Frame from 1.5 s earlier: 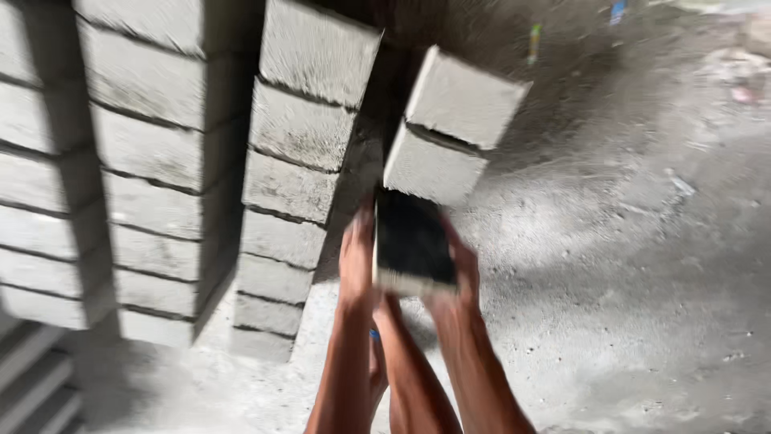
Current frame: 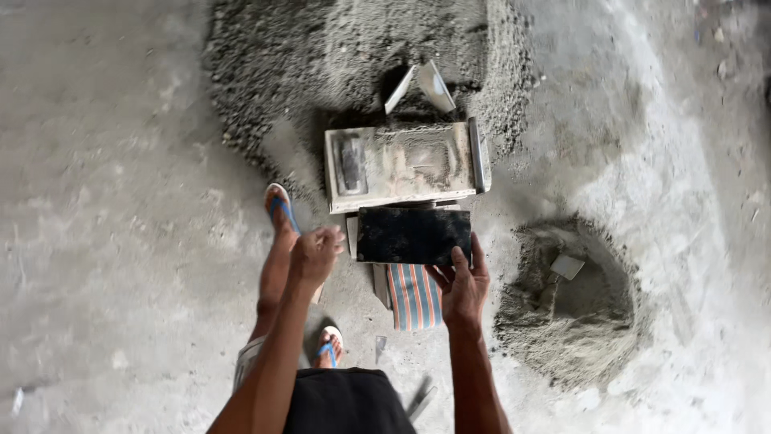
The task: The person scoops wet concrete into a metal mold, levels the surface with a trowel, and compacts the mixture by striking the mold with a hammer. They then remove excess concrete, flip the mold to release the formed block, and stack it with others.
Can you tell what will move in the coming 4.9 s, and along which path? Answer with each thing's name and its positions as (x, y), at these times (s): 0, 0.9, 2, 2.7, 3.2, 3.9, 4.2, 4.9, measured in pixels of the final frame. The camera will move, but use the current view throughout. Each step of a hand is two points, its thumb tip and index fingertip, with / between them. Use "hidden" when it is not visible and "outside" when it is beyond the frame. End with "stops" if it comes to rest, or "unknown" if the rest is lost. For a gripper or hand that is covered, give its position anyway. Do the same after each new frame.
black rectangular plate: (413, 236) (443, 174) (429, 159) stops
metal mold with handles: hidden (436, 210) (436, 210) (416, 239) (431, 239) (429, 156) stops
wooden scoop board: (400, 89) (400, 89) (400, 89) (400, 89) (400, 89) (400, 89) (404, 87) outside
wooden scoop board: (435, 87) (435, 87) (435, 87) (435, 87) (435, 87) (435, 87) (433, 93) (429, 1)
left hand: (337, 240)/(341, 237) (438, 172)/(416, 169) (424, 169)/(398, 159) (379, 237)/(370, 240) (376, 232)/(375, 239) (380, 141)/(375, 147) (408, 93)/(395, 87) (350, 11)/(345, 11)
right hand: (456, 256)/(473, 241) (466, 190)/(470, 183) (453, 165)/(459, 155) (457, 233)/(460, 227) (475, 214)/(478, 225) (477, 137)/(473, 144) (446, 91)/(452, 84) (442, 9)/(441, 11)

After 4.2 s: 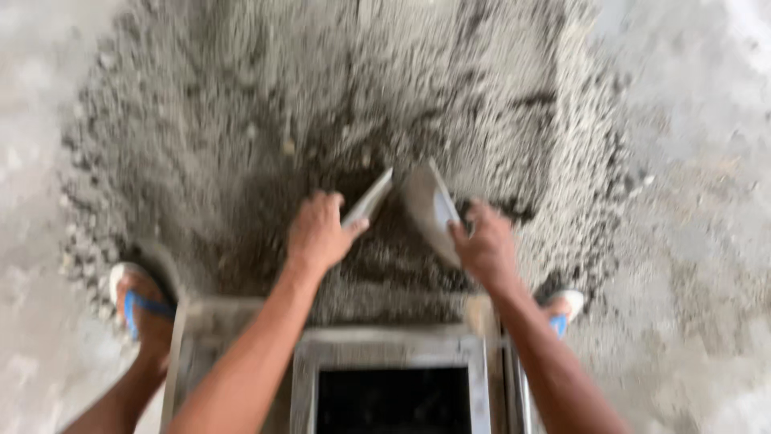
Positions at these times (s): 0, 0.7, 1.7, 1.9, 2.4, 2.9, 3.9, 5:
wooden scoop board: (367, 201) (255, 11) (329, 201) (334, 194) (328, 206) (372, 266) (317, 235) (343, 321)
wooden scoop board: (431, 213) (446, 39) (443, 200) (438, 198) (497, 207) (480, 272) (411, 269) (392, 402)
left hand: (361, 227)/(339, 207) (260, 45)/(258, 45) (321, 226)/(324, 224) (327, 225)/(325, 216) (324, 284)/(320, 257) (342, 344)/(343, 324) (306, 299)/(296, 276) (313, 430)/(313, 383)
right hand: (452, 230)/(468, 211) (465, 52)/(464, 55) (446, 212)/(445, 221) (443, 222)/(439, 224) (496, 277)/(490, 260) (522, 348)/(498, 359) (435, 278)/(439, 269) outside/(408, 419)

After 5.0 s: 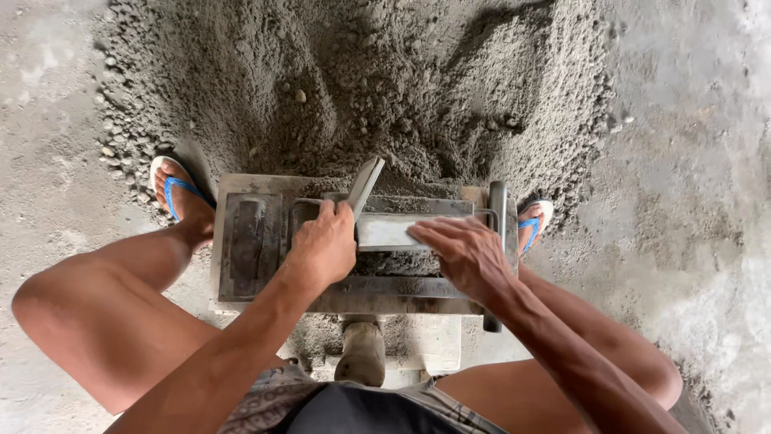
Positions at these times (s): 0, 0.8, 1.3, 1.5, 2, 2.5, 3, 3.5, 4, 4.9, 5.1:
wooden scoop board: (364, 188) (411, 229) (359, 183) (364, 203) (391, 206) (306, 145) (371, 106) stops
wooden scoop board: (404, 231) (400, 265) (428, 219) (432, 220) (402, 265) (495, 161) (455, 119) stops
wooden tamper with handle: (222, 373) (222, 373) (222, 373) (222, 373) (222, 373) (222, 373) (222, 373) (222, 373) (222, 373) (90, 220) (300, 209)
left hand: (344, 248)/(343, 223) (380, 236)/(404, 230) (341, 245)/(340, 213) (367, 262)/(354, 232) (350, 231)/(377, 207) (300, 156)/(285, 150) (326, 128)/(322, 147) (287, 211)/(281, 208) (127, 304)/(122, 289) (96, 227)/(63, 188) (343, 226)/(319, 193)
right hand: (437, 240)/(416, 232) (441, 267)/(441, 269) (469, 242)/(443, 231) (456, 269)/(446, 236) (469, 266)/(455, 263) (502, 173)/(495, 176) (493, 187)/(491, 187) (500, 244)/(499, 243) (57, 264)/(98, 263) (231, 202)/(223, 169) (492, 206)/(494, 193)

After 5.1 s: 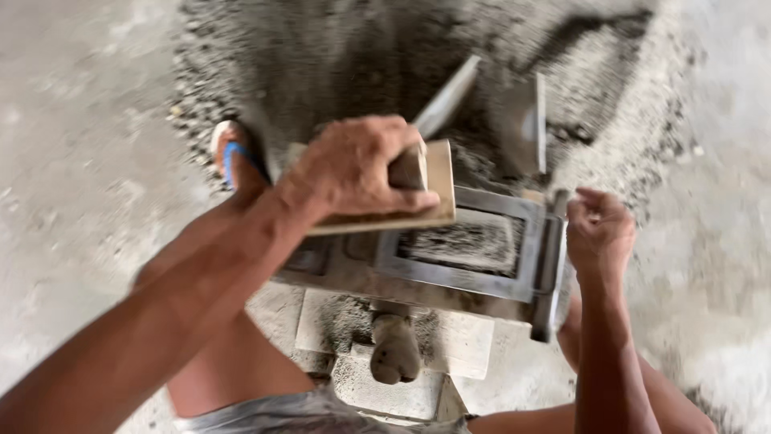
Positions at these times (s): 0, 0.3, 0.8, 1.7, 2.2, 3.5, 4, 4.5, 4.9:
steel pipe: (551, 265) (551, 265) (581, 257) (578, 246) (494, 290) (479, 279) (546, 279) (538, 259) (538, 259)
wooden tamper with handle: (373, 187) (472, 219) (469, 231) (464, 226) (459, 235) (461, 229) (470, 231) (462, 220) (130, 202)
left hand: (430, 206)/(404, 170) (536, 253)/(512, 214) (526, 264)/(516, 229) (421, 271)/(433, 203) (422, 267)/(434, 202) (414, 269)/(433, 202) (484, 271)/(481, 225) (479, 252)/(469, 209) (169, 224)/(138, 178)
right hand: (568, 210)/(569, 197) (539, 249)/(557, 247) (569, 246)/(577, 250) (569, 251)/(548, 250) (503, 248)/(485, 285) (492, 267)/(473, 294) (576, 275)/(558, 290) (526, 252)/(525, 209) (175, 191)/(164, 161)

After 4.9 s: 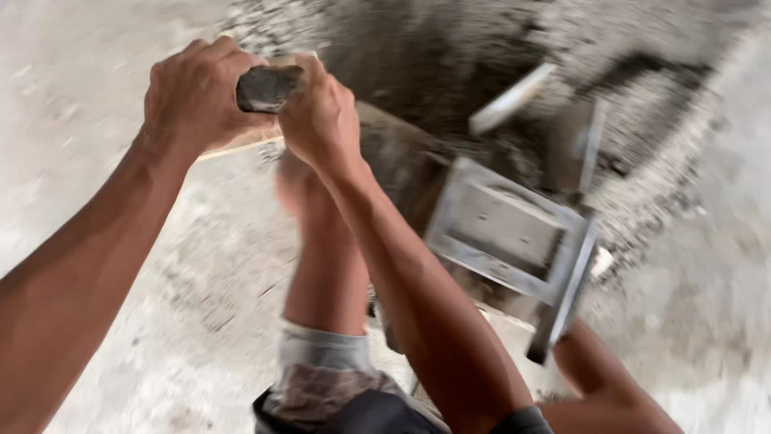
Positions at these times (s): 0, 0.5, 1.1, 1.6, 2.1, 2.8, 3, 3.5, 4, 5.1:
wooden tamper with handle: (251, 102) (227, 285) (257, 273) (289, 261) stops
flat metal trowel: outside outside outside outside outside outside outside outside (702, 346) (522, 227)
left hand: (282, 137)/(267, 81) (238, 297)/(222, 274) (527, 193)/(528, 161) (511, 259)/(522, 216) outside/(736, 413) outside outside outside (613, 221)/(612, 203) (501, 175)/(511, 153)
right hand: (309, 106)/(299, 73) (248, 254)/(247, 239) (570, 258)/(587, 240) (547, 185)/(580, 161) outside outside outside outside (669, 358)/(684, 361) (522, 231)/(567, 218)

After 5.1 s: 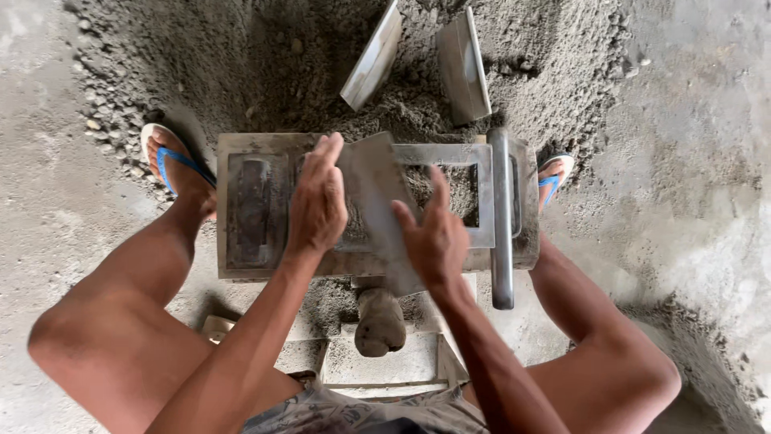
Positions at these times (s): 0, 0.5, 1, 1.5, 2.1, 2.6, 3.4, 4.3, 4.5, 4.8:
flat metal trowel: (388, 213) (454, 193) (476, 134) (455, 196) (417, 202) (481, 181) (369, 219) (634, 208) (755, 310) (767, 429)
left hand: (334, 176)/(344, 145) (368, 183)/(369, 150) (365, 181)/(370, 150) (340, 183)/(353, 150) (342, 188)/(347, 153) (368, 186)/(371, 153) (324, 193)/(332, 152) (503, 201)/(517, 170) (713, 283)/(715, 267) (746, 384)/(729, 372)
right hand: (397, 213)/(436, 178) (461, 191)/(501, 142) (497, 154)/(503, 146) (449, 213)/(469, 216) (427, 225)/(453, 200) (498, 194)/(508, 188) (379, 237)/(402, 229) (637, 237)/(674, 220) outside outside

